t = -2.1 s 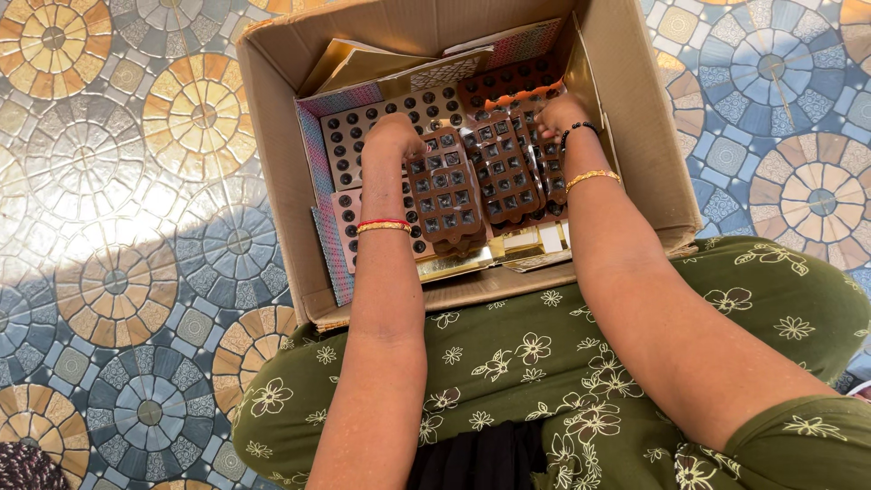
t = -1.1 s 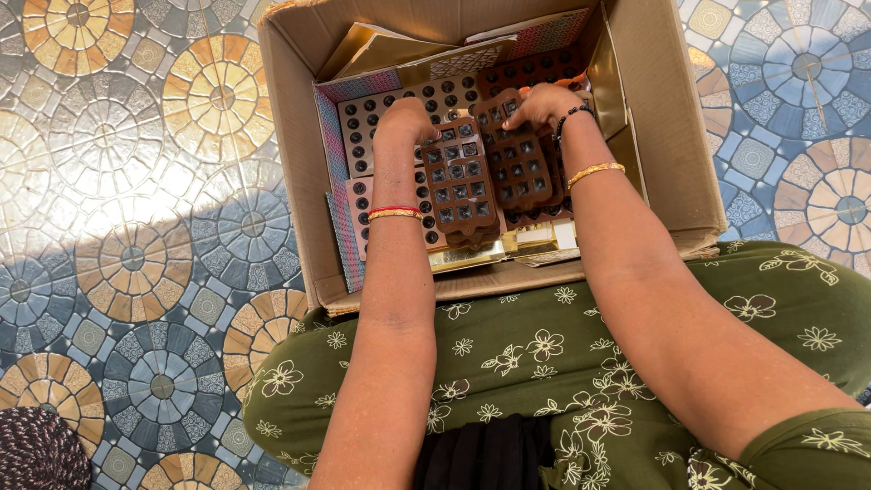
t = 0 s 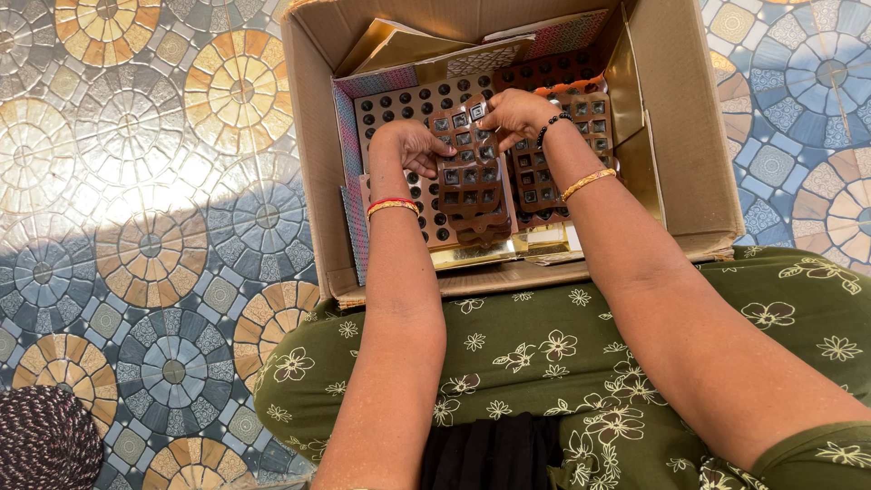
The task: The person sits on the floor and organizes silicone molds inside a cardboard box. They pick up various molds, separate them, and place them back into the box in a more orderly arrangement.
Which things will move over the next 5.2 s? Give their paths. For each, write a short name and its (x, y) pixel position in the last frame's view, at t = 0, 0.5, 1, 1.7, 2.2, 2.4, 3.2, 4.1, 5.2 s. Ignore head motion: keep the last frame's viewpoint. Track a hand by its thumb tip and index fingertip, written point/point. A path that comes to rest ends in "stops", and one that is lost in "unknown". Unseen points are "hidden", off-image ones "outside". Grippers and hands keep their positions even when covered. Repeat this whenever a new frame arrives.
brown square-cavity silicone mold: (538, 177) (538, 177) (542, 161) (535, 139) (505, 55) (509, 59) (470, 66) (475, 70) (469, 103)
left hand: (452, 153)/(447, 159) (443, 167)/(432, 177) (432, 134)/(421, 140) (441, 127)/(432, 127) (489, 79)/(480, 50) (496, 69)/(493, 33) (468, 60)/(459, 39) (463, 42)/(465, 44) (470, 48)/(493, 63)
right hand: (479, 126)/(480, 126) (486, 136)/(492, 138) (558, 118)/(578, 105) (530, 113)/(539, 111) (537, 16)/(536, 12) (537, 3)/(535, 1) (557, 174)/(562, 167) (541, 30)/(550, 17) (484, 63)/(497, 58)

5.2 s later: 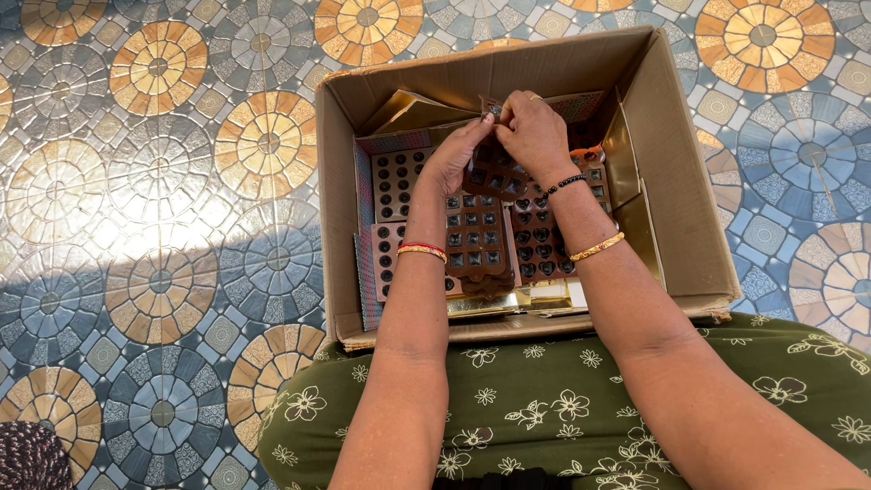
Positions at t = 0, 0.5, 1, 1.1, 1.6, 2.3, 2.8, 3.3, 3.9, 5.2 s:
brown square-cavity silicone mold: (495, 163) (473, 133) (470, 127) (468, 125) (459, 114) (434, 100) (469, 112) (505, 148) (503, 144) (490, 137)
brown square-cavity silicone mold: (593, 188) (593, 188) (574, 208) (571, 208) (564, 146) (474, 225) stops
left hand: (488, 112)/(506, 125) (449, 104)/(465, 104) (447, 99)/(460, 99) (448, 98)/(460, 98) (435, 86)/(448, 82) (392, 81)/(403, 68) (438, 88)/(444, 79) (495, 113)/(504, 118) (487, 109)/(501, 115) (466, 93)/(503, 108)
right hand: (499, 125)/(511, 122) (598, 162)/(614, 162) (560, 209)/(605, 188) (554, 209)/(592, 194) (558, 149)/(563, 136) (478, 194)/(483, 199) (505, 171)/(522, 201) (563, 205)/(576, 210) (568, 165)/(578, 163) (497, 136)/(498, 131)

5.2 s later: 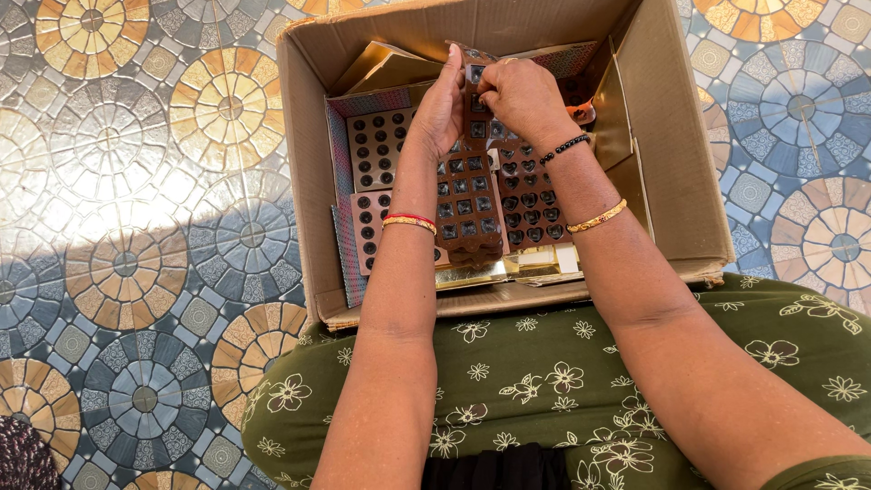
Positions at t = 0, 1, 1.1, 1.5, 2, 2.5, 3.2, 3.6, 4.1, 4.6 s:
gold cardboard sheet: (614, 136) (623, 137) (624, 137) (632, 123) stops
left hand: (450, 48)/(490, 65) (462, 60)/(474, 71) (462, 66)/(468, 70) (464, 77)/(465, 76) (472, 80)/(468, 78) (470, 80)/(469, 77) (471, 80)/(469, 76) (472, 82)/(469, 73) (474, 82)/(471, 76) (466, 73)/(464, 61)
right hand: (484, 97)/(485, 92) (578, 73)/(583, 78) (586, 96)/(589, 101) (580, 160)/(588, 166) (555, 175)/(573, 166) (569, 159)/(575, 164) (563, 191)/(573, 190) (563, 166)/(564, 169) (565, 207)/(578, 204) (588, 74)/(580, 68)

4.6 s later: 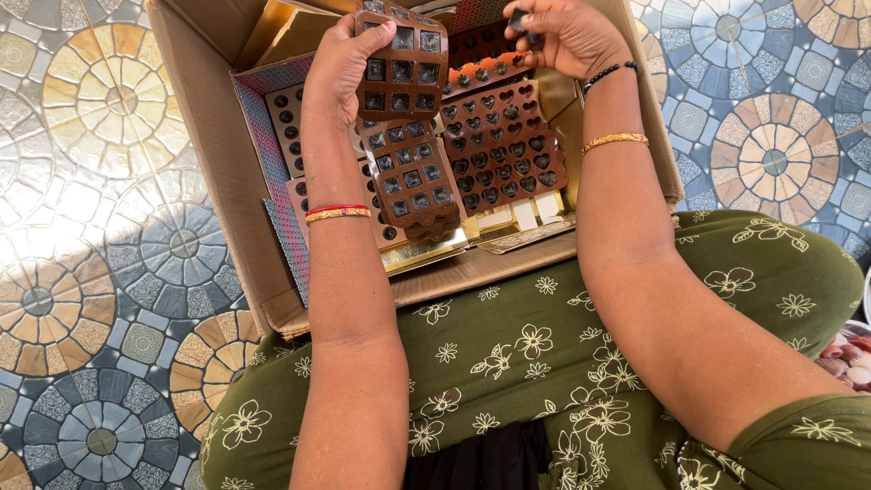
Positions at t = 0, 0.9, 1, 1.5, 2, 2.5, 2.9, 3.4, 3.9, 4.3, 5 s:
brown square-cavity silicone mold: (403, 65) (387, 40) (388, 42) (389, 41) (398, 41) (398, 45) (398, 40) (398, 35) stops
small dark chocolate piece: (519, 20) (512, 39) (512, 52) (513, 106) hidden hidden hidden hidden hidden hidden hidden
left hand: (389, 31)/(385, 17) (371, 24)/(359, 9) (372, 25)/(362, 10) (375, 22)/(365, 6) (390, 19)/(376, 0) (390, 26)/(381, 9) (389, 24)/(380, 5) stops
right hand: (522, 20)/(513, 13) (512, 38)/(514, 39) (501, 90)/(499, 92) (509, 89)/(499, 97) (527, 42)/(518, 42) (537, 53)/(529, 50) (528, 65)/(526, 66) (531, 47)/(524, 52) (526, 72)/(528, 71) (533, 59)/(526, 55) (512, 97)/(521, 106)

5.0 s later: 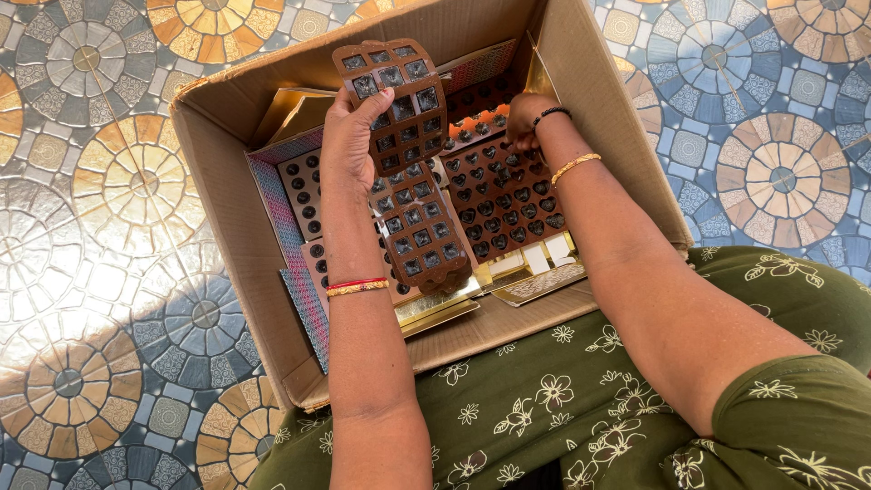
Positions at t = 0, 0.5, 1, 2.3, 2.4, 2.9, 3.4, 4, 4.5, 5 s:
brown square-cavity silicone mold: (395, 103) (396, 105) (395, 101) (391, 96) (389, 97) (400, 103) (410, 103) (401, 99) (399, 107) (374, 113)
gold cardboard sheet: (547, 82) (547, 82) (547, 82) (564, 155) (564, 156) (551, 125) stops
small dark chocolate piece: hidden hidden hidden hidden hidden hidden hidden (478, 43) (459, 47) hidden
left hand: (390, 95)/(378, 77) (391, 95)/(377, 76) (391, 95)/(378, 75) (387, 90)/(372, 67) (384, 88)/(369, 66) (392, 94)/(380, 71) (404, 97)/(390, 75) (403, 108)/(385, 77) (379, 98)/(375, 82) (347, 93)/(347, 80)
right hand: (509, 142)/(518, 149) (501, 163)/(514, 153) (490, 150)/(495, 149) (550, 72)/(542, 92) (555, 70)/(547, 85) (515, 156)/(510, 144) (501, 174)/(481, 157) (478, 60)/(475, 35) (460, 62)/(456, 41) (495, 166)/(479, 159)

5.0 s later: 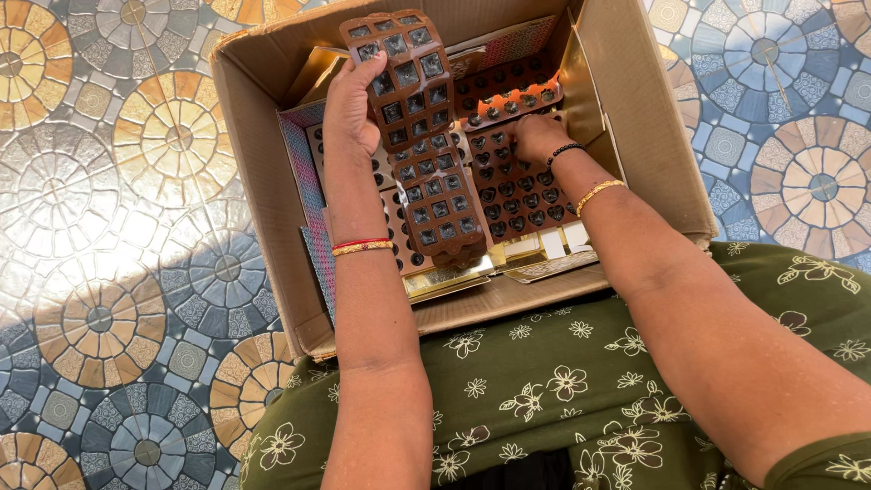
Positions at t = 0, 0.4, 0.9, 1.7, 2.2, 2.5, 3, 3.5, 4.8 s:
brown square-cavity silicone mold: (404, 79) (404, 75) (410, 73) (414, 73) (417, 73) (420, 77) (431, 77) (429, 76) (431, 181)
left hand: (379, 55)/(380, 42) (379, 52)/(381, 37) (386, 53)/(384, 36) (391, 56)/(389, 38) (393, 54)/(390, 39) (397, 58)/(394, 41) (416, 59)/(412, 40) (411, 62)/(408, 51) (396, 144)/(388, 146)
right hand: (525, 148)/(509, 140) (548, 137)/(537, 124) (540, 149)/(526, 138) (551, 149)/(547, 146) (550, 155)/(551, 151) (552, 148)/(550, 144) (505, 39)/(496, 65) (452, 71)/(441, 49) (463, 214)/(482, 224)

